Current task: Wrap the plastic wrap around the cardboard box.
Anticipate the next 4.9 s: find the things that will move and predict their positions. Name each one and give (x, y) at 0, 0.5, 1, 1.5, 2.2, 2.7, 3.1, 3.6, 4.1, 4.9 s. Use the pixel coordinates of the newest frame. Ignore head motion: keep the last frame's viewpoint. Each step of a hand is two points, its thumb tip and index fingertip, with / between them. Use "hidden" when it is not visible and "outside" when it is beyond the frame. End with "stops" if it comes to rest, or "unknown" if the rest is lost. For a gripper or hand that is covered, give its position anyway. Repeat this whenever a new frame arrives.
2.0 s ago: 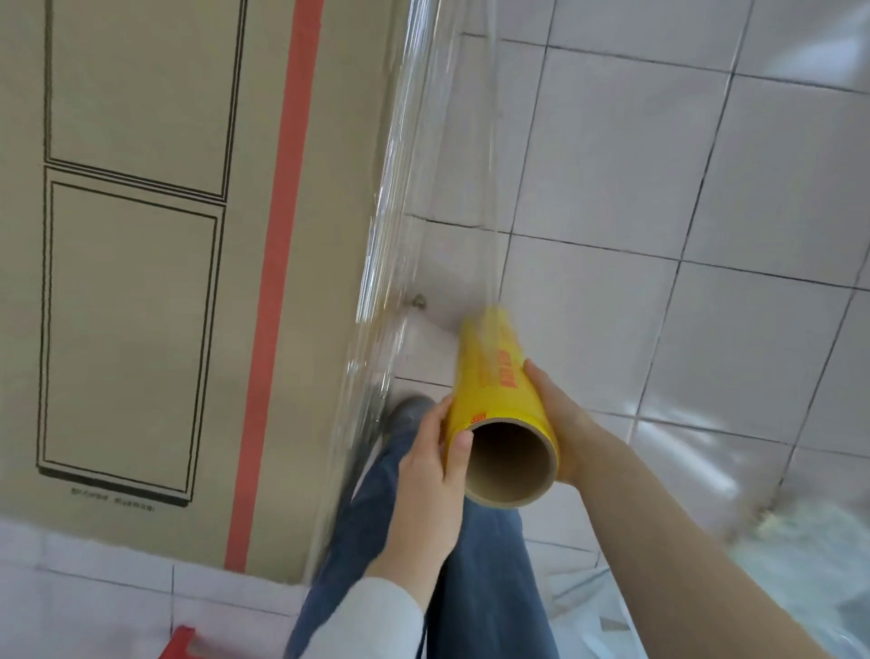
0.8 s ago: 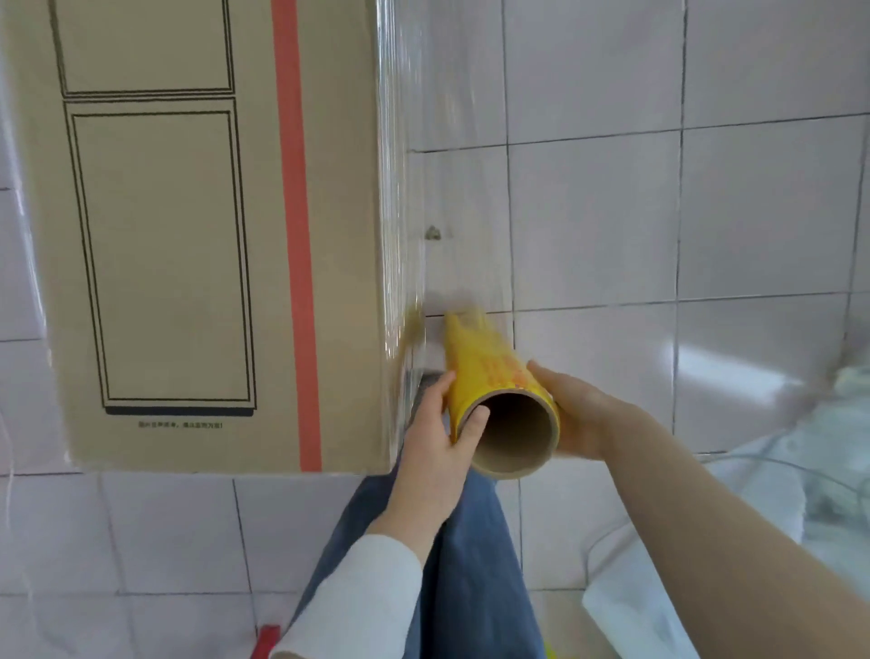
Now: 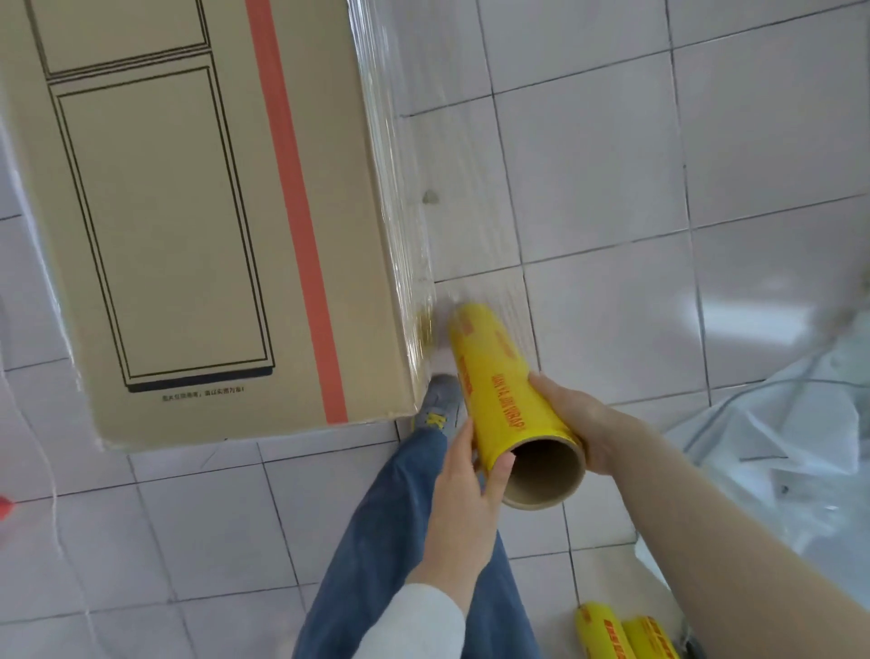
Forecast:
yellow plastic wrap roll: (510, 401) (481, 443) (436, 494) (409, 525) (335, 563) (281, 555) (230, 554) (149, 543) (107, 518) (13, 457)
clear plastic wrap sheet: (449, 190) (424, 262) (419, 338) (419, 407) (400, 430) (380, 426) (356, 439) (300, 448) (263, 441) (179, 432)
left hand: (515, 448)/(486, 406) (490, 471)/(457, 423) (441, 518)/(427, 453) (392, 571)/(386, 483) (315, 617)/(344, 513) (233, 611)/(256, 542) (197, 605)/(249, 523) (103, 604)/(186, 517) (41, 548)/(96, 493) outside/(34, 439)
right hand: (526, 382)/(519, 404) (503, 426)/(494, 458) (455, 459)/(450, 474) (426, 493)/(432, 491) (361, 529)/(353, 532) (309, 552)/(273, 553) (271, 561)/(244, 551) (190, 534)/(161, 523) (146, 521)/(139, 506) (64, 456)/(42, 437)

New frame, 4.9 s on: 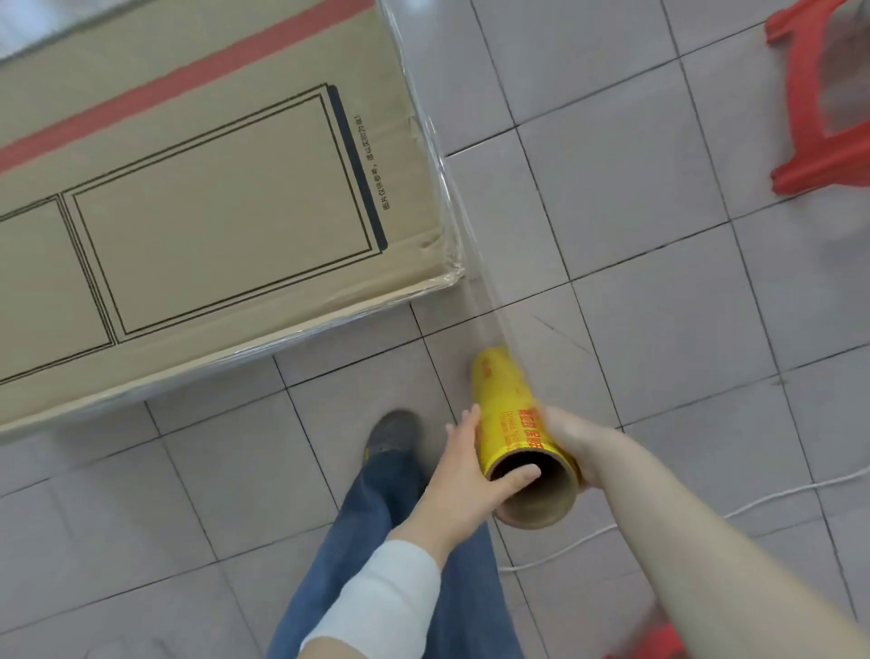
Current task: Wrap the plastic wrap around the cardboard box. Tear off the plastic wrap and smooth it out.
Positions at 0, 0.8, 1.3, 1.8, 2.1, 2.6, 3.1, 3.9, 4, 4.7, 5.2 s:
yellow plastic wrap roll: (518, 432) (391, 476) (299, 509) (252, 495) (189, 501) (128, 502) (39, 512) (36, 505) (36, 497) (11, 493) outside
clear plastic wrap sheet: (469, 265) (421, 346) (375, 384) (338, 388) (282, 409) (208, 424) (81, 469) (85, 451) (86, 452) (72, 453) (49, 484)
left hand: (543, 466)/(490, 405) (403, 507)/(399, 435) (244, 550)/(246, 479) (183, 533)/(190, 498) (163, 533)/(198, 479) (42, 521)/(60, 488) outside outside outside outside outside
right hand: (523, 398)/(514, 438) (410, 449)/(387, 485) (328, 476)/(311, 499) (288, 480)/(257, 497) (217, 476)/(189, 504) (160, 481)/(137, 493) (133, 503)/(159, 499) (65, 487)/(80, 496) (72, 484)/(81, 490) (32, 493)/(40, 499) (19, 491)/(48, 502)

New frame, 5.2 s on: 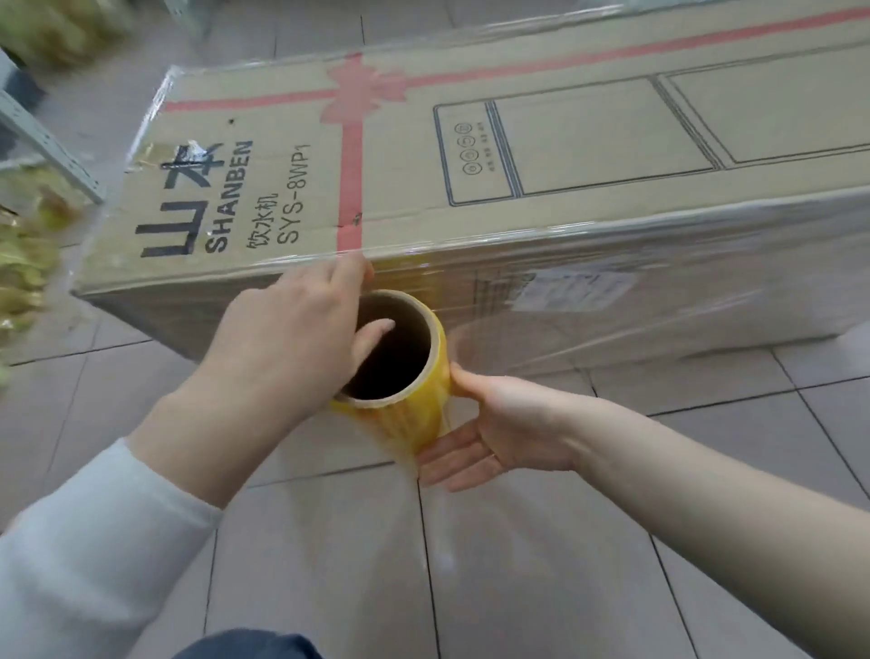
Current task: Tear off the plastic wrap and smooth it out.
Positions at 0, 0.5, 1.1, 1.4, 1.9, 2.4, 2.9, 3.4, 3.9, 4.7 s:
yellow plastic wrap roll: (394, 374) (405, 393) (412, 393) (410, 392) (410, 390) (366, 371) stops
clear plastic wrap sheet: (625, 299) (734, 334) (805, 325) (738, 330) (693, 334) (708, 327) (686, 329) (675, 330) (675, 340) (743, 320)
left hand: (390, 309)/(358, 267) (492, 326)/(482, 307) (499, 313)/(489, 312) (483, 299)/(476, 317) (518, 336)/(499, 343) (510, 348)/(503, 344) (496, 391)/(487, 389) (489, 413)/(482, 416) (481, 427)/(474, 418) (644, 377)/(591, 341)
right hand: (448, 364)/(425, 419) (510, 341)/(518, 310) (487, 316)/(504, 322) (476, 298)/(503, 338) (517, 321)/(517, 361) (524, 372)/(516, 370) (530, 394)/(527, 394) (546, 426)/(537, 432) (555, 437)/(541, 444) (606, 443)/(607, 435)

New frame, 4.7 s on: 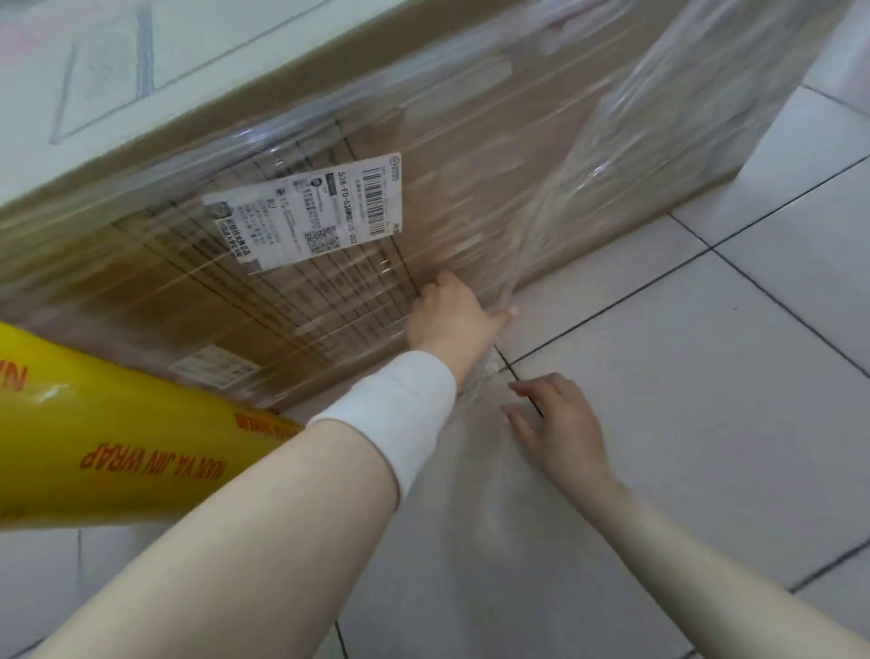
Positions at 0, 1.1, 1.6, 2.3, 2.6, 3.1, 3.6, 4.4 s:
clear plastic wrap sheet: (598, 190) (555, 231) (521, 212) (515, 217) (512, 202) (503, 190) (483, 186) (479, 192)
left hand: (515, 305)/(448, 286) (387, 275)/(382, 282) (324, 214)/(310, 236) (284, 258)/(276, 252) (289, 246)/(262, 261) (179, 188)/(138, 218) (178, 180)/(129, 193) (162, 156)/(126, 214)
right hand: (505, 403)/(510, 392) (404, 344)/(380, 345) (391, 410)/(374, 427) (404, 427)/(382, 430) (411, 431)/(386, 446) (421, 455)/(402, 489) (412, 449)/(390, 473) (378, 378)/(377, 376)

